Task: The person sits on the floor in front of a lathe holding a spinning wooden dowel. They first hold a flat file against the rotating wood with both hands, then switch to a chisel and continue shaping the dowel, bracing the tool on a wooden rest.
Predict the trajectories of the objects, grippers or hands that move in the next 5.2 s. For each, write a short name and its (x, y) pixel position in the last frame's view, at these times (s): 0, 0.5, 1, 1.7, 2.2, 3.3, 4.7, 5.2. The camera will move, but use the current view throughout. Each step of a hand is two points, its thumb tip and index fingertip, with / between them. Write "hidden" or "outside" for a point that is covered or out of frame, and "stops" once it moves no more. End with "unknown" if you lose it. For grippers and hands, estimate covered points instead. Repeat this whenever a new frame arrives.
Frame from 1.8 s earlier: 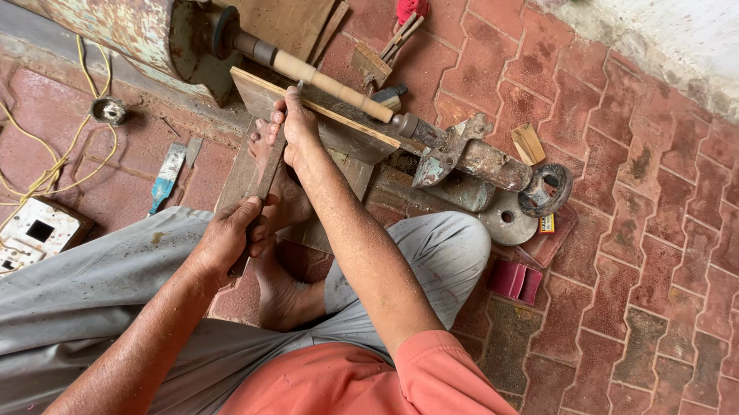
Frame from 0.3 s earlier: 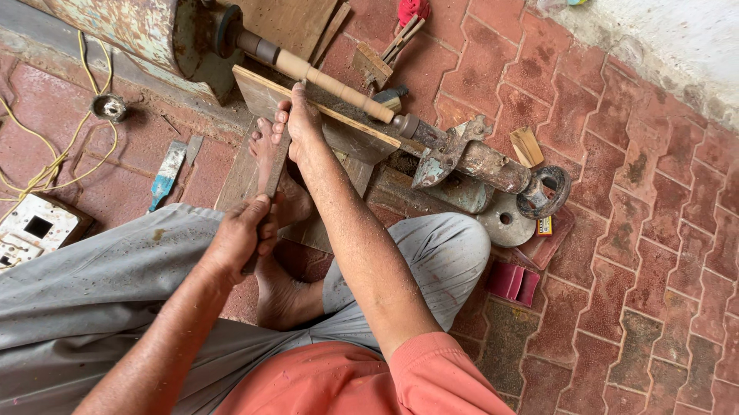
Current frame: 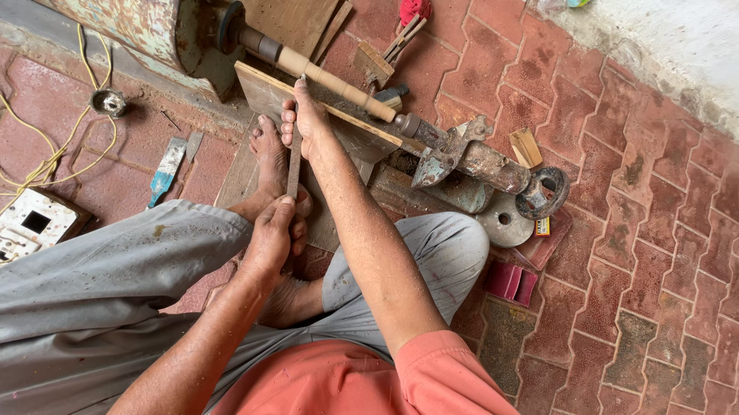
flat metal file: (293, 175) (270, 170) (244, 160) (246, 162) (277, 171) (233, 157) (260, 167) (242, 160)
left hand: (288, 201)/(305, 203) (264, 189)/(281, 195) (229, 177)/(248, 185) (234, 180)/(254, 187) (272, 193)/(289, 196) (218, 169)/(241, 178) (251, 186)/(270, 189) (226, 174)/(250, 182)
right hand: (302, 78)/(288, 106) (289, 71)/(274, 98) (293, 70)/(274, 93) (288, 68)/(270, 93) (287, 71)/(276, 99) (282, 65)/(263, 88) stops

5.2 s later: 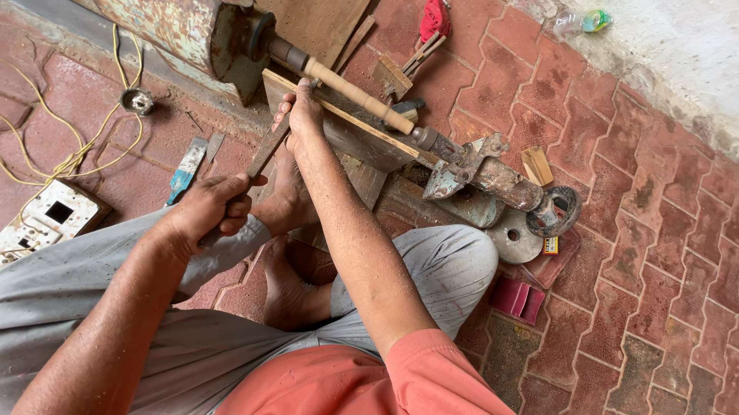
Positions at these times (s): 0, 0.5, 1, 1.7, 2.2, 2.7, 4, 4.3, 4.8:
flat metal file: (259, 164) (279, 170) (245, 153) (260, 164) (296, 173) (261, 163) (282, 175) (303, 181) (282, 177)
left hand: (245, 176)/(266, 185) (271, 189)/(289, 194) (229, 161)/(249, 175) (245, 176)/(264, 185) (291, 195)/(306, 198) (244, 173)/(265, 186) (269, 192)/(288, 198) (295, 199)/(305, 213) (268, 192)/(287, 199)
right hand: (305, 74)/(286, 97) (304, 75)/(288, 100) (310, 74)/(289, 94) (312, 77)/(290, 99) (311, 78)/(298, 104) (318, 79)/(295, 100) (325, 89)/(305, 110) (323, 89)/(308, 113) (328, 92)/(307, 111)

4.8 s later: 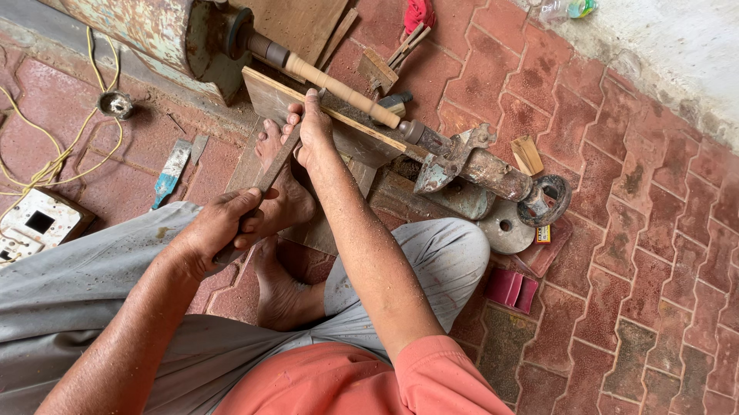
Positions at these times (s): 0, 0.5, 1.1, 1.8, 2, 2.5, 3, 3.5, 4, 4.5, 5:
flat metal file: (270, 176) (301, 180) (271, 176) (309, 189) (315, 189) (282, 182) (306, 189) (313, 189) (283, 174) (335, 197) (331, 201)
left hand: (256, 192)/(276, 198) (293, 205)/(311, 212) (258, 189)/(277, 198) (301, 213)/(316, 215) (309, 214)/(323, 217) (273, 195)/(278, 210) (295, 211)/(312, 214) (305, 211)/(320, 217) (264, 187)/(280, 202) (332, 223)/(344, 224) (327, 223)/(340, 225)
right hand: (314, 88)/(293, 108) (317, 91)/(300, 115) (324, 91)/(301, 109) (330, 101)/(312, 120) (331, 101)/(313, 120) (332, 99)/(311, 117) (337, 105)/(319, 121) (338, 105)/(319, 125) (344, 103)/(321, 119) (348, 110)/(332, 128) (355, 115)/(341, 132)

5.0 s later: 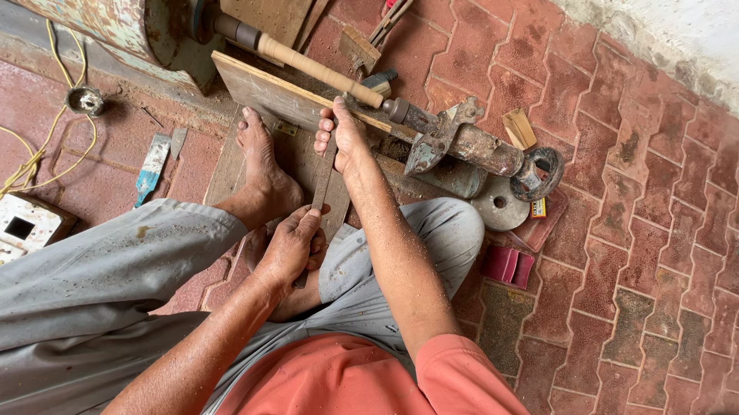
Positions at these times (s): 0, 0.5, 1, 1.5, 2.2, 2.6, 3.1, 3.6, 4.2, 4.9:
flat metal file: (321, 188) (334, 192) (344, 193) (330, 189) (309, 183) (302, 190) (300, 214) (299, 219) (266, 176) (213, 156)
wooden board tool rest: (294, 108) (294, 108) (294, 108) (294, 108) (294, 108) (294, 108) (309, 105) (315, 106) (328, 120) (328, 120)
left hand: (317, 210)/(331, 212) (329, 216)/(343, 218) (334, 217)/(346, 221) (321, 211)/(335, 216) (298, 204)/(314, 210) (290, 223)/(305, 224) (283, 271)/(296, 261) (283, 273)/(296, 263) (255, 216)/(272, 213) (198, 165)/(220, 179)
right hand: (340, 97)/(326, 116) (354, 103)/(340, 121) (367, 107)/(351, 124) (363, 105)/(346, 121) (341, 95)/(324, 113) (354, 119)/(334, 137) (365, 126)/(370, 126) (372, 124)/(377, 128) (285, 97)/(267, 100) (272, 60)/(254, 71)

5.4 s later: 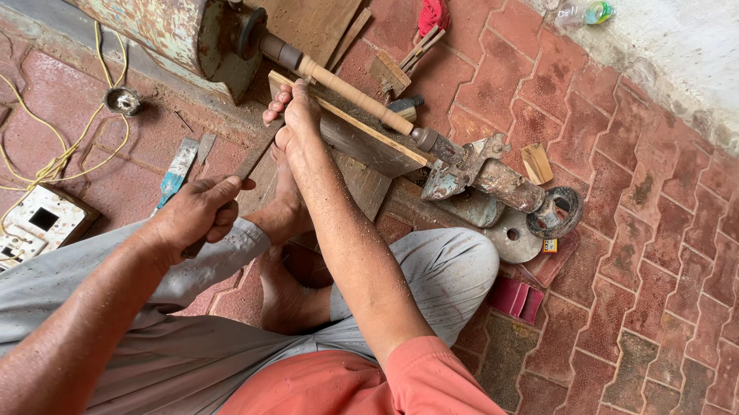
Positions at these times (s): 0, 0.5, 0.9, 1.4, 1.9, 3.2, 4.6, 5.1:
flat metal file: (247, 168) (267, 175) (260, 171) (252, 170) (272, 175) (263, 171) (300, 190) (308, 191)
left hand: (235, 180)/(252, 190) (262, 194)/(279, 197) (255, 188)/(271, 195) (243, 185)/(261, 192) (269, 197)/(284, 200) (253, 187)/(269, 195) (294, 210)/(302, 219) (301, 213)/(293, 236)
right hand: (301, 74)/(285, 86) (300, 73)/(285, 88) (300, 73)/(284, 87) (300, 72)/(283, 86) (298, 74)/(283, 90) (316, 81)/(297, 94) (348, 103)/(329, 114) (353, 107)/(336, 119)

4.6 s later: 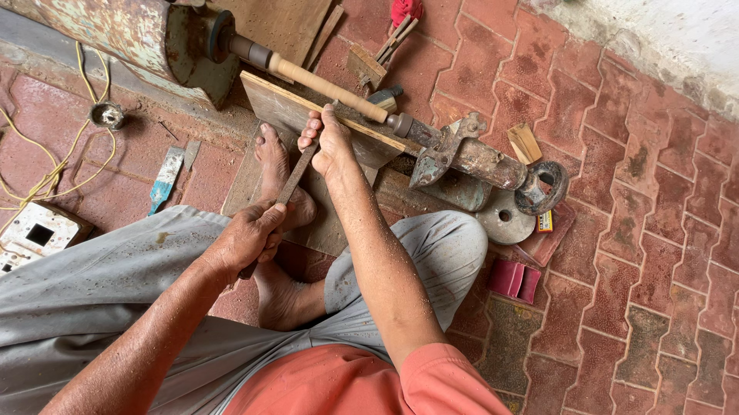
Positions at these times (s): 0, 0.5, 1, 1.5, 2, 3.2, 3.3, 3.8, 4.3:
flat metal file: (289, 189) (296, 190) (309, 194) (317, 197) (323, 202) (337, 206) (334, 206) (324, 200) (348, 209)
left hand: (282, 208)/(292, 217) (290, 210)/(283, 234) (304, 216)/(314, 222) (312, 217)/(321, 224) (317, 221)/(327, 227) (334, 231)/(345, 234) (331, 231)/(341, 235) (313, 215)/(324, 224) (349, 232)/(358, 239)
right hand: (330, 100)/(313, 113) (336, 104)/(320, 117) (349, 111)/(332, 124) (356, 115)/(340, 126) (365, 120)/(349, 132) (358, 122)/(344, 135) (362, 122)/(347, 135) (374, 121)/(357, 133) (363, 123)/(349, 137)

